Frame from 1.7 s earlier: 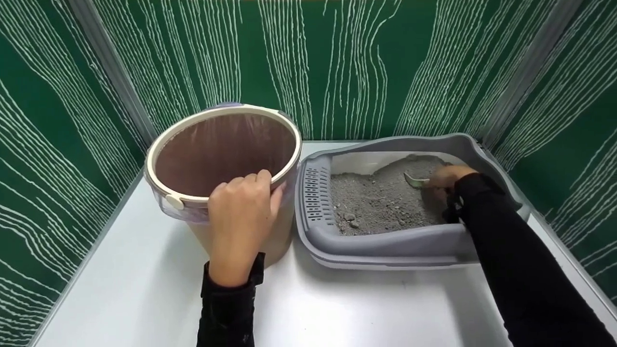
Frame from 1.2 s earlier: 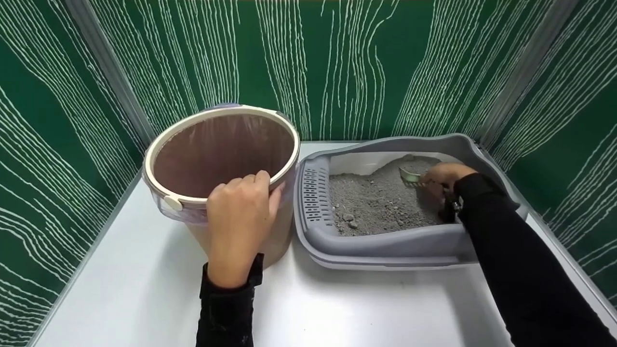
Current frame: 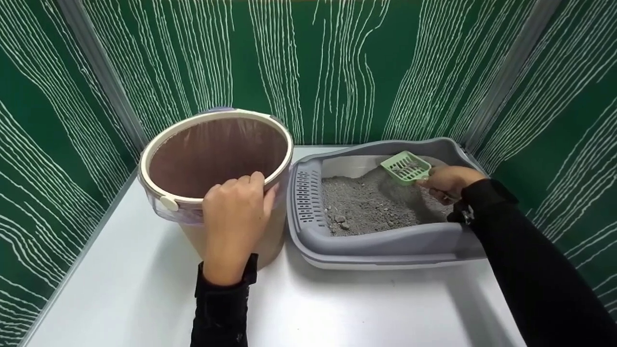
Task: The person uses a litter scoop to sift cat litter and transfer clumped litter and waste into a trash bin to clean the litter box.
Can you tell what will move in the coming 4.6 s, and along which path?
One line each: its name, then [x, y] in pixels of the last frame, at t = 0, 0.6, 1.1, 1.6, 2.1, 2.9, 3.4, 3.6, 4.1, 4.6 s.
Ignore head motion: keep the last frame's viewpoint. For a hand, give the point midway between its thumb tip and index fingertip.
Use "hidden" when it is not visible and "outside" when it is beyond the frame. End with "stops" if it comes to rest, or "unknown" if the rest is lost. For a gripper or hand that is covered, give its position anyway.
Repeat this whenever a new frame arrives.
green slotted litter scoop: [409, 169] [403, 165] [401, 164] [393, 163] [388, 152] [274, 118] [253, 139] [267, 112] [396, 183] [372, 218]
right hand: [427, 182] [426, 178] [425, 178] [419, 179] [411, 172] [316, 141] [309, 141] [313, 125] [431, 181] [397, 208]

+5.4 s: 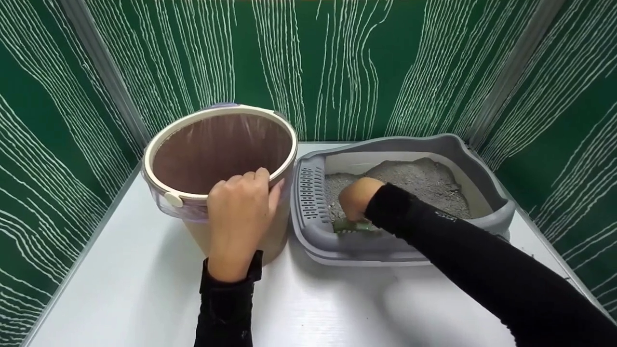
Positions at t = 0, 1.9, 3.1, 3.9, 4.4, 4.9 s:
green slotted litter scoop: [355, 226] [339, 198] [346, 173] [368, 163] [390, 147] [389, 148]
right hand: [377, 212] [366, 208] [371, 199] [386, 180] [408, 164] unknown

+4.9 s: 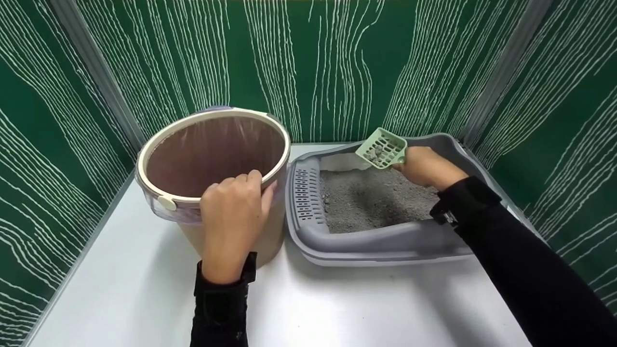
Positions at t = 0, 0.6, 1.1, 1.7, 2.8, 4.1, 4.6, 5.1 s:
green slotted litter scoop: [382, 148] [380, 150] [386, 148] [377, 143] [253, 133] hidden hidden [442, 194]

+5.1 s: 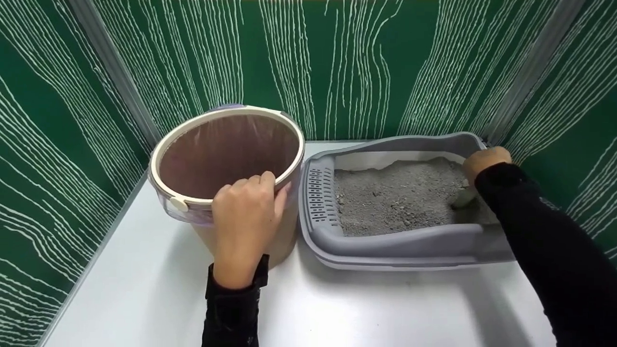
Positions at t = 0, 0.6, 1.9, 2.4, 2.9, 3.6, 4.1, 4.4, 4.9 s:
green slotted litter scoop: [465, 198] [457, 189] hidden hidden [408, 196] [413, 193] [402, 180] [398, 172] [395, 169]
right hand: [490, 178] [477, 175] unknown

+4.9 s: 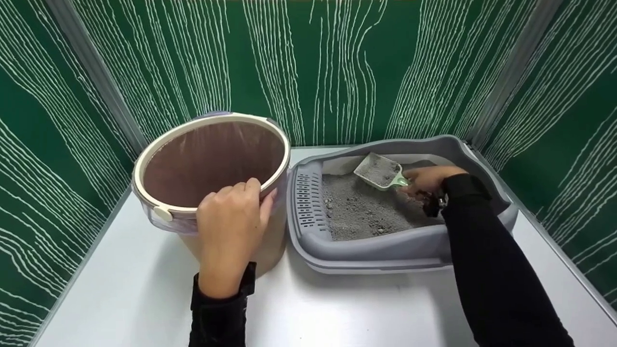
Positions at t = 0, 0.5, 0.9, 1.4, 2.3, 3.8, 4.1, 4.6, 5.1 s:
green slotted litter scoop: [382, 173] [380, 172] [382, 172] [378, 172] [378, 173] [295, 116] [273, 129] [240, 135] [243, 124]
right hand: [414, 188] [412, 188] [411, 186] [408, 186] [407, 189] [347, 135] [320, 141] [304, 134] [306, 125]

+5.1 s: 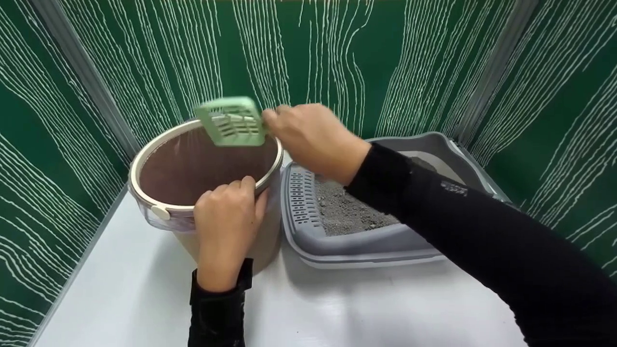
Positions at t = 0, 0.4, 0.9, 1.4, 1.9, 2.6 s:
green slotted litter scoop: [236, 122] [329, 93] [390, 165] [376, 178] [382, 183] [386, 187]
left hand: [269, 192] [271, 191] [272, 190] [269, 190] [270, 190] [252, 183]
right hand: [297, 123] [367, 105] [418, 172] [410, 197] [404, 194] [408, 181]

